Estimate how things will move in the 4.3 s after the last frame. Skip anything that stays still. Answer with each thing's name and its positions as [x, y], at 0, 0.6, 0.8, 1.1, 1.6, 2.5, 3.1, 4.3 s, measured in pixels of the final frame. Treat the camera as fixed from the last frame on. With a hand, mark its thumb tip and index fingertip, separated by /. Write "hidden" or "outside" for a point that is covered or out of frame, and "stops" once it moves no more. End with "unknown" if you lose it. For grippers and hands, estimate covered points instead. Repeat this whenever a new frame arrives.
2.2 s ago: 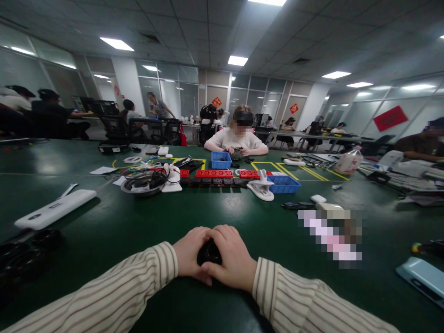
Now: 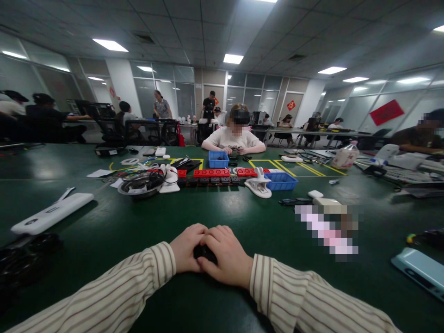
left hand: [205, 265]/[211, 248] [210, 271]/[213, 239] [208, 268]/[212, 245] [204, 270]/[213, 250] [210, 274]/[213, 240] [211, 274]/[215, 240] [204, 270]/[215, 252] [208, 275]/[216, 246]
right hand: [202, 261]/[202, 250] [196, 264]/[202, 242] [200, 260]/[203, 246] [209, 267]/[199, 263] [196, 265]/[202, 243] [194, 269]/[200, 243] [210, 272]/[196, 268] [198, 272]/[200, 252]

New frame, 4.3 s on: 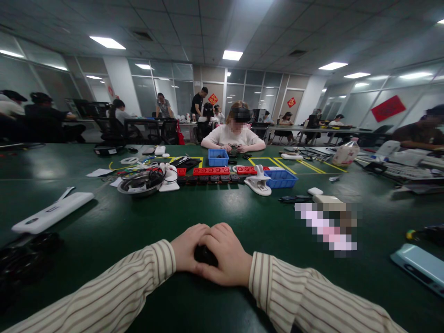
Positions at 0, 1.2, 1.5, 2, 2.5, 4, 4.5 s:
left hand: [208, 272]/[216, 243] [209, 267]/[214, 243] [204, 265]/[214, 247] [210, 270]/[217, 243] [204, 264]/[214, 249] [209, 268]/[216, 243] [205, 264]/[214, 245]
right hand: [197, 269]/[199, 250] [198, 258]/[203, 245] [205, 261]/[197, 254] [198, 270]/[197, 250] [205, 257]/[199, 252] [203, 265]/[200, 250] [205, 261]/[199, 252]

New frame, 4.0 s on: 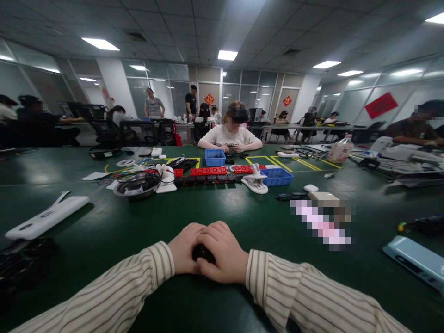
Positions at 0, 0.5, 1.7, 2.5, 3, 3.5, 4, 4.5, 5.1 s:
left hand: [206, 267]/[214, 242] [203, 263]/[211, 244] [203, 267]/[214, 250] [203, 265]/[213, 248] [208, 269]/[213, 240] [203, 266]/[212, 251] [210, 277]/[213, 240] [203, 267]/[213, 252] [208, 265]/[211, 243]
right hand: [200, 263]/[197, 250] [202, 260]/[196, 251] [205, 267]/[191, 260] [201, 262]/[195, 255] [194, 265]/[198, 244] [205, 264]/[196, 260] [192, 265]/[200, 245] [204, 266]/[193, 263] [191, 266]/[201, 246]

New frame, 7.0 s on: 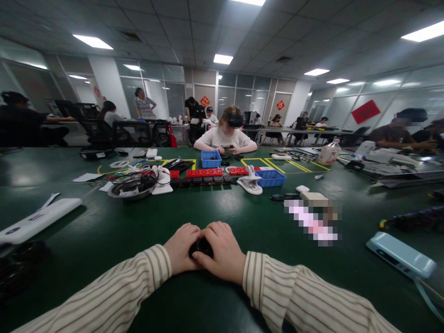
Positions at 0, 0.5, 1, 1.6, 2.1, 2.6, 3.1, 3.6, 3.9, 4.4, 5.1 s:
left hand: [203, 264]/[205, 243] [200, 267]/[207, 245] [205, 263]/[203, 245] [201, 271]/[209, 241] [201, 261]/[205, 245] [200, 270]/[208, 245] [203, 263]/[205, 245] [201, 271]/[211, 242] [207, 275]/[208, 241] [200, 269]/[206, 250] [200, 263]/[206, 244]
right hand: [195, 256]/[200, 241] [204, 263]/[194, 256] [196, 256]/[200, 242] [198, 268]/[191, 252] [196, 256]/[200, 243] [202, 265]/[192, 252] [196, 255]/[200, 243] [204, 266]/[190, 260] [193, 258]/[201, 241] [205, 268]/[195, 269] [198, 258]/[197, 245]

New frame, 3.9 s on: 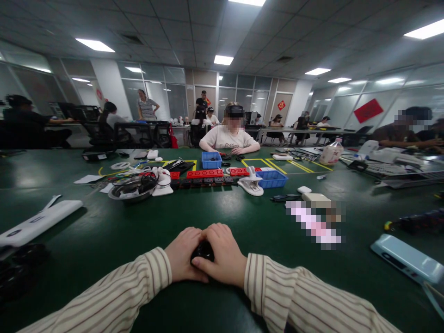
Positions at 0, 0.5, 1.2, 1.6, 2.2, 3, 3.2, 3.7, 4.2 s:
left hand: [207, 279]/[208, 243] [200, 272]/[206, 253] [200, 266]/[206, 247] [201, 272]/[210, 246] [206, 277]/[205, 244] [202, 277]/[209, 241] [208, 281]/[205, 242] [200, 269]/[202, 254] [210, 278]/[205, 244]
right hand: [193, 262]/[201, 244] [205, 273]/[195, 274] [198, 261]/[196, 248] [204, 275]/[192, 276] [192, 259]/[201, 244] [199, 270]/[190, 257] [192, 263]/[200, 243] [203, 269]/[192, 269] [190, 262]/[200, 242]

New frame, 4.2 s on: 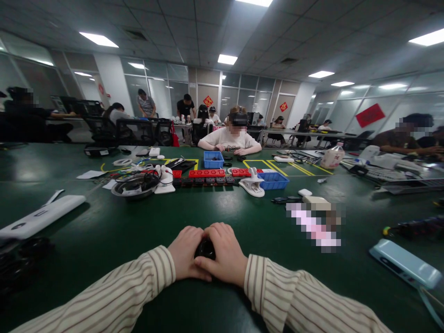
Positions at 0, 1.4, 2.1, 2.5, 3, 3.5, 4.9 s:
left hand: [211, 277]/[207, 243] [201, 266]/[205, 253] [210, 271]/[206, 244] [200, 265]/[205, 254] [207, 280]/[210, 239] [201, 267]/[205, 256] [206, 280]/[209, 242]
right hand: [193, 261]/[203, 241] [204, 262]/[198, 258] [199, 248]/[206, 237] [204, 263]/[199, 260] [196, 257]/[204, 240] [206, 265]/[198, 263] [196, 267]/[200, 246]

